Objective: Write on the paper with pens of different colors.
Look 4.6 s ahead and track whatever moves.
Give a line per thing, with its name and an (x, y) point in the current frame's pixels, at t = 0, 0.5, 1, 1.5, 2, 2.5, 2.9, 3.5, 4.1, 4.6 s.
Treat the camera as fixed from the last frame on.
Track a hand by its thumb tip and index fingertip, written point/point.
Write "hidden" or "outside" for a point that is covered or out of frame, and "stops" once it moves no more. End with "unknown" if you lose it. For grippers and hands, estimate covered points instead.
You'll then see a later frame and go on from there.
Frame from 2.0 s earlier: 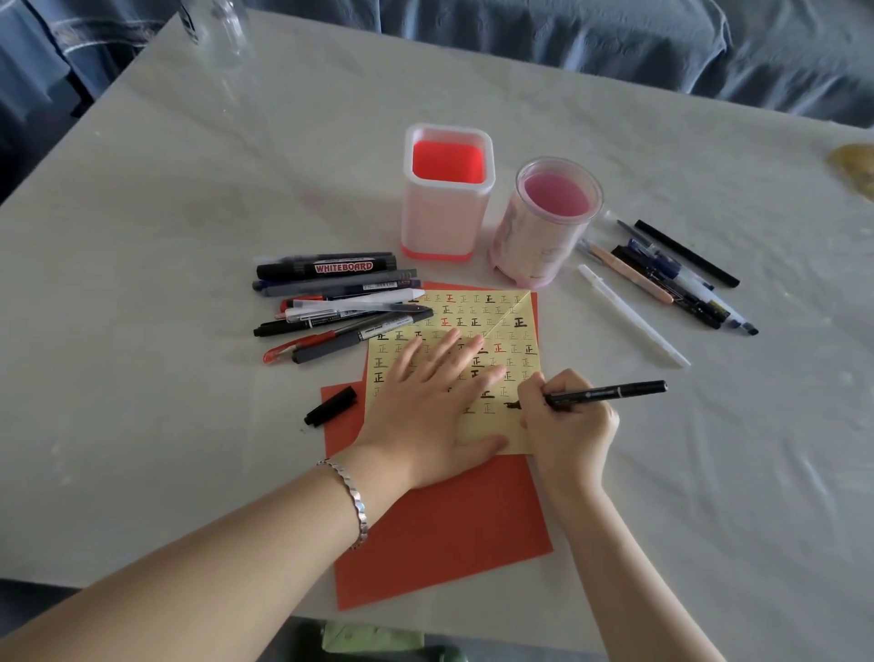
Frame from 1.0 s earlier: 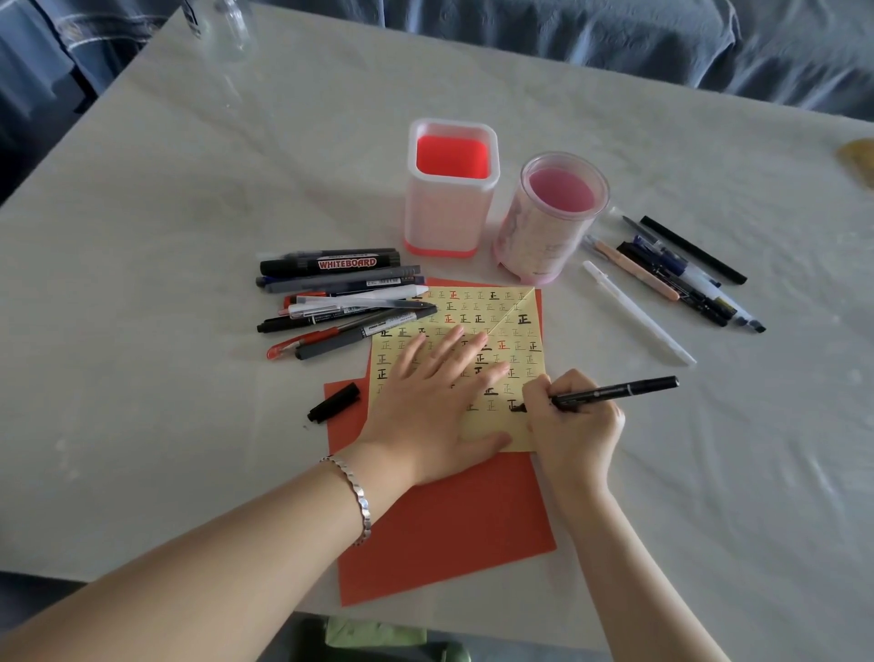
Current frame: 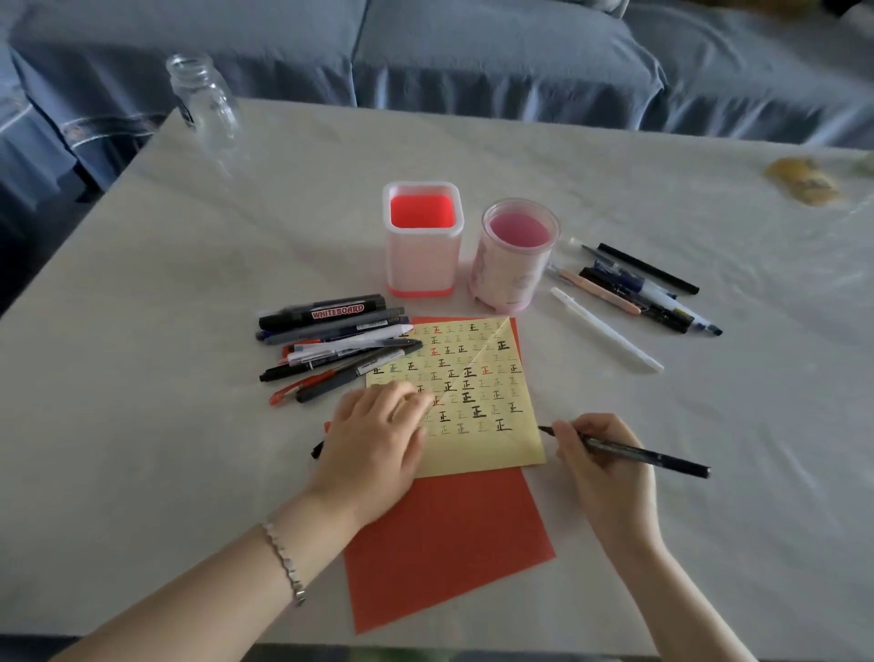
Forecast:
black marker with barcode label: (625, 452) (573, 453) (580, 444) (553, 454) (539, 432) (353, 325) stops
black marker cap: (320, 449) (329, 431) (417, 448) (462, 471) (474, 490) hidden hidden hidden hidden hidden
translucent white pen: (608, 330) (608, 330) (608, 330) (608, 330) (608, 330) (598, 340) (514, 378) (572, 417) (628, 424) (620, 405)
small white pen cap: (561, 296) (561, 296) (561, 296) (561, 296) (561, 296) (562, 304) (454, 360) hidden hidden (349, 406)
left hand: (419, 427)/(421, 401) (340, 441)/(329, 434) (443, 446)/(440, 444) (489, 474)/(486, 466) (505, 441)/(497, 460) (318, 343)/(309, 335) (453, 379)/(451, 327) (523, 445)/(540, 442) (384, 418)/(397, 387) (501, 470)/(516, 446)
right hand: (553, 422)/(561, 433) (538, 425)/(530, 425) (564, 411)/(528, 437) (514, 421)/(523, 461) (495, 423)/(519, 440) (617, 358)/(610, 341) (550, 400)/(532, 389) (506, 389)/(535, 432) (583, 390)/(556, 391) (558, 370)/(563, 419)

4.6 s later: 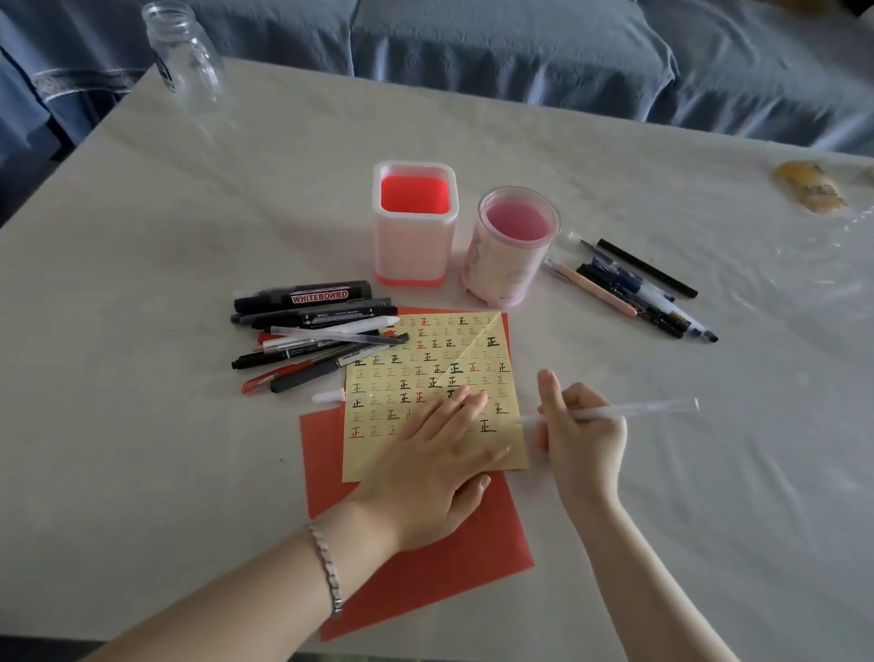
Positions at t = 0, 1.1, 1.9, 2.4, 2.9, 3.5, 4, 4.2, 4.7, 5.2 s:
translucent white pen: (609, 411) (592, 428) (586, 458) (588, 466) (632, 474) (580, 438) (562, 453) (563, 453) (562, 456) (542, 455)
small white pen cap: (328, 397) (328, 397) (328, 397) (328, 397) (328, 397) (332, 407) (335, 416) (368, 418) (394, 426) (404, 441)
left hand: (483, 471)/(500, 446) (481, 475)/(503, 452) (469, 451)/(467, 397) (465, 458)/(468, 395) (465, 459)/(467, 401) (325, 429)/(339, 406) (337, 418)/(338, 418) (379, 415)/(378, 411) (422, 435)/(425, 415) (437, 445)/(445, 430)
right hand: (548, 371)/(550, 421) (545, 390)/(552, 438) (520, 439)/(499, 440) (532, 450)/(516, 459) (571, 440)/(558, 450) (532, 415)/(529, 409) (510, 435)/(503, 428) (511, 433)/(500, 432) (545, 458)/(495, 426) (506, 443)/(508, 461)

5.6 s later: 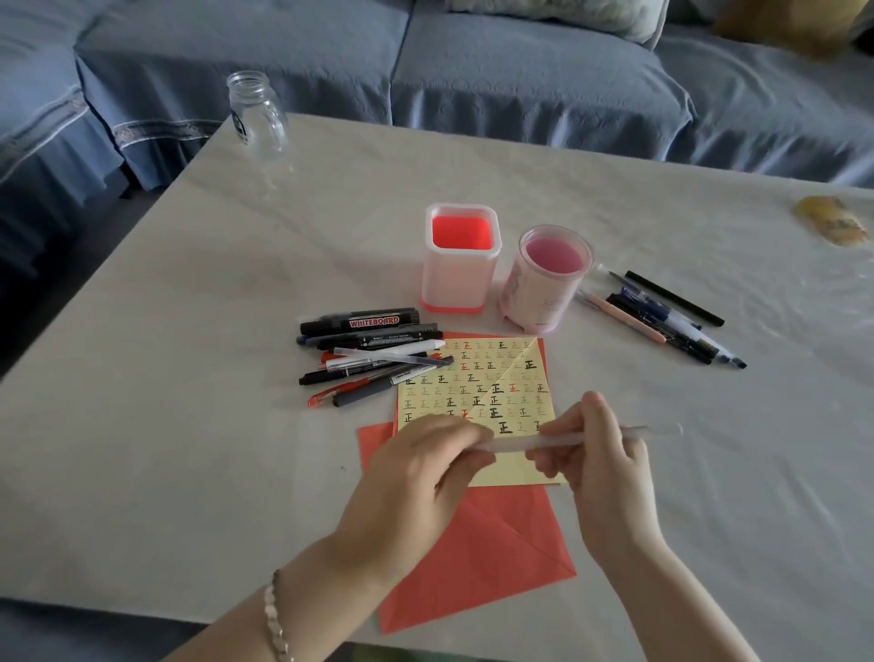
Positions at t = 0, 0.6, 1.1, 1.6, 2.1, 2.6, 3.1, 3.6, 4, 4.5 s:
translucent white pen: (574, 438) (331, 377) outside hidden hidden hidden hidden hidden hidden hidden
peach fountain pen: (623, 317) (623, 317) (623, 317) (623, 317) (623, 317) (623, 317) (624, 313) (693, 379) (642, 404) (632, 446)
clear fountain pen cap: (590, 296) (590, 296) (590, 296) (590, 296) (590, 296) (590, 296) (597, 295) (648, 404) hidden hidden
left hand: (494, 443)/(493, 437) (274, 420)/(281, 424) outside outside (209, 420)/(230, 408) (475, 440)/(458, 373) (480, 447)/(455, 414) (486, 441)/(470, 397) (558, 437)/(566, 415) (563, 475)/(535, 467)
right hand: (569, 405)/(551, 447) (306, 339)/(286, 398) outside outside (304, 436)/(299, 454) (624, 384)/(614, 382) (655, 339)/(644, 329) (697, 357)/(693, 361) (554, 380)/(570, 420) (566, 411)/(579, 453)

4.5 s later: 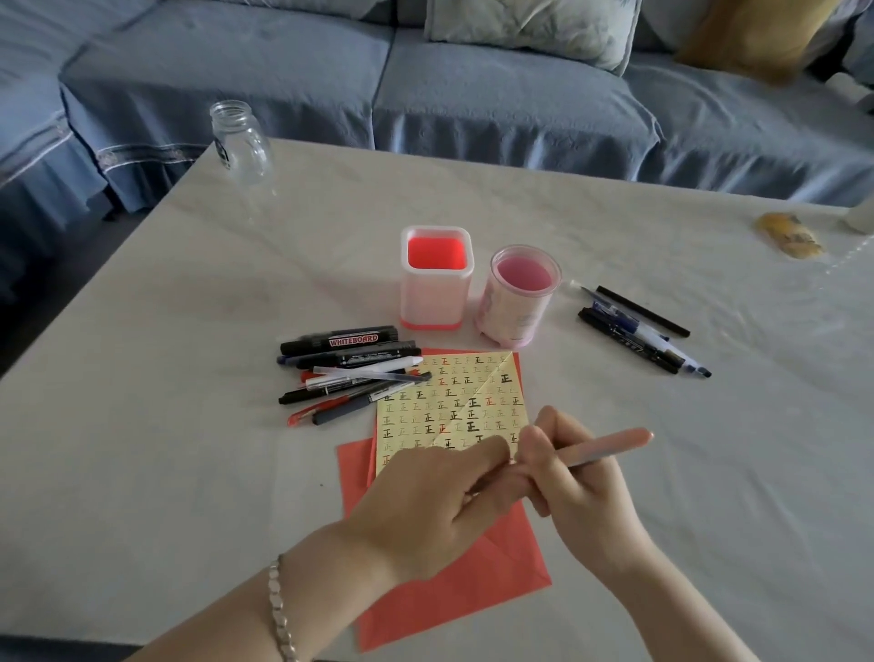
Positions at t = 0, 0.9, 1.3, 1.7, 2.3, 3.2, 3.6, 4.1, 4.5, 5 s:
peach fountain pen: (574, 455) (620, 440) (588, 440) (580, 440) (580, 441) (582, 441) (581, 440) (591, 442) (586, 452) (539, 454)
left hand: (526, 484)/(504, 478) (496, 496)/(513, 472) (501, 499)/(522, 474) (501, 500)/(522, 475) (500, 500)/(520, 477) (500, 498)/(520, 474) (500, 497)/(520, 473) (501, 499)/(521, 475) (452, 471)/(470, 440) (338, 473)/(344, 447)
right hand: (528, 424)/(543, 463) (574, 404)/(573, 442) (553, 421)/(569, 456) (545, 423)/(562, 460) (548, 421)/(562, 459) (550, 427)/(565, 462) (548, 429)/(566, 462) (561, 431)/(578, 463) (538, 425)/(549, 451) (489, 430)/(497, 454)

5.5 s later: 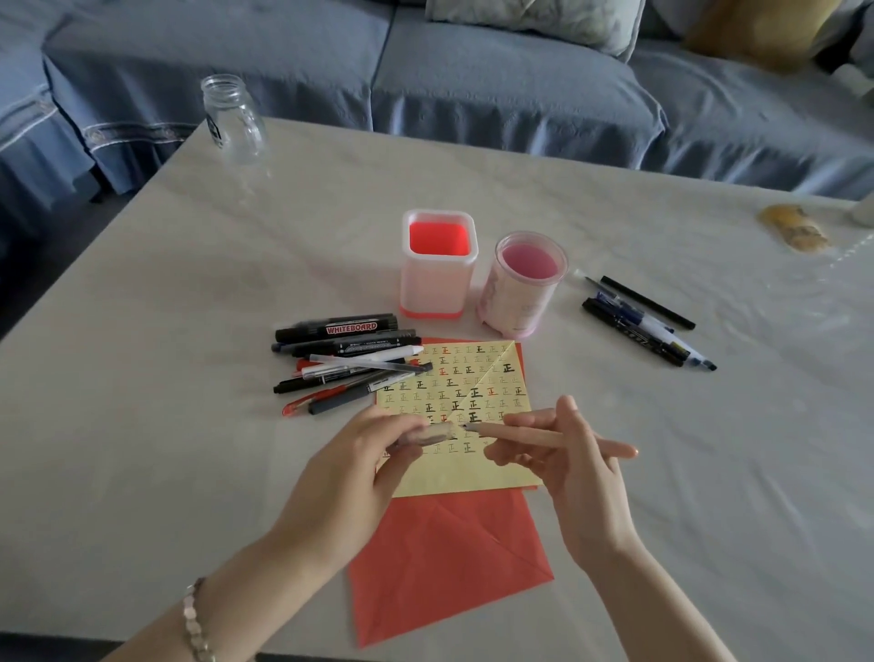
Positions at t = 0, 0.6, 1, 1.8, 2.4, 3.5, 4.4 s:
peach fountain pen: (552, 440) (541, 453) (592, 439) (353, 346) (351, 357) stops
clear fountain pen cap: (427, 435) (477, 457) hidden hidden (314, 364) stops
black marker with white lettering: (632, 333) (632, 333) (632, 333) (633, 330) (538, 389) (496, 413) (547, 424)
black marker cap: (599, 311) (599, 311) (599, 311) (602, 312) hidden (352, 414) (360, 418)
yellow paper with written characters: (452, 414) (452, 414) (452, 414) (452, 414) (452, 414) (456, 414) (515, 405)
left hand: (424, 444)/(437, 422) (504, 461)/(493, 466) (571, 442)/(547, 475) (329, 364)/(332, 343) (496, 409)/(504, 365) (358, 426)/(365, 412) (434, 484)/(449, 459)
right hand: (563, 398)/(503, 430) (507, 419)/(538, 463) (576, 418)/(591, 452) (643, 351)/(634, 334) (546, 404)/(529, 391) (443, 440)/(453, 388) (507, 421)/(513, 405)

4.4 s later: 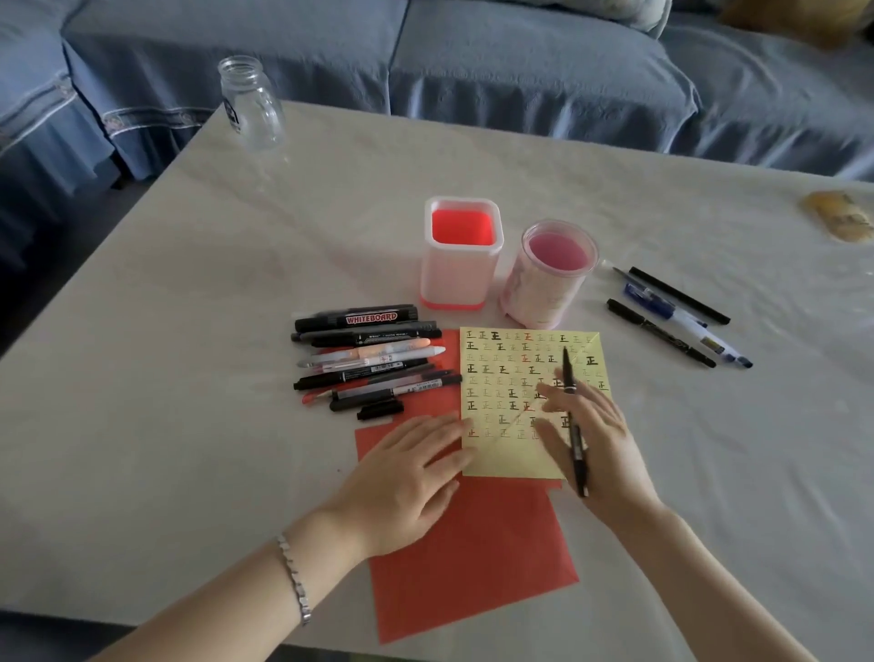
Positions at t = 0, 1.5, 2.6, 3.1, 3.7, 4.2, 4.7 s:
black marker with white lettering: (574, 422) (537, 442) (542, 442) (544, 443) (591, 460) (581, 452) (586, 443)
black marker cap: (381, 410) (381, 410) (381, 410) (381, 410) (385, 414) (389, 418) (458, 431)
left hand: (455, 478)/(470, 453) (456, 497)/(478, 479) (456, 495)/(477, 477) (456, 495)/(476, 478) (413, 450)/(431, 418) (379, 417)/(374, 419) (466, 437)/(473, 424)
right hand: (531, 417)/(537, 400) (491, 417)/(501, 453) (494, 420)/(503, 453) (498, 426)/(511, 456) (528, 416)/(541, 448) (568, 414)/(532, 428) (578, 408)/(557, 432)

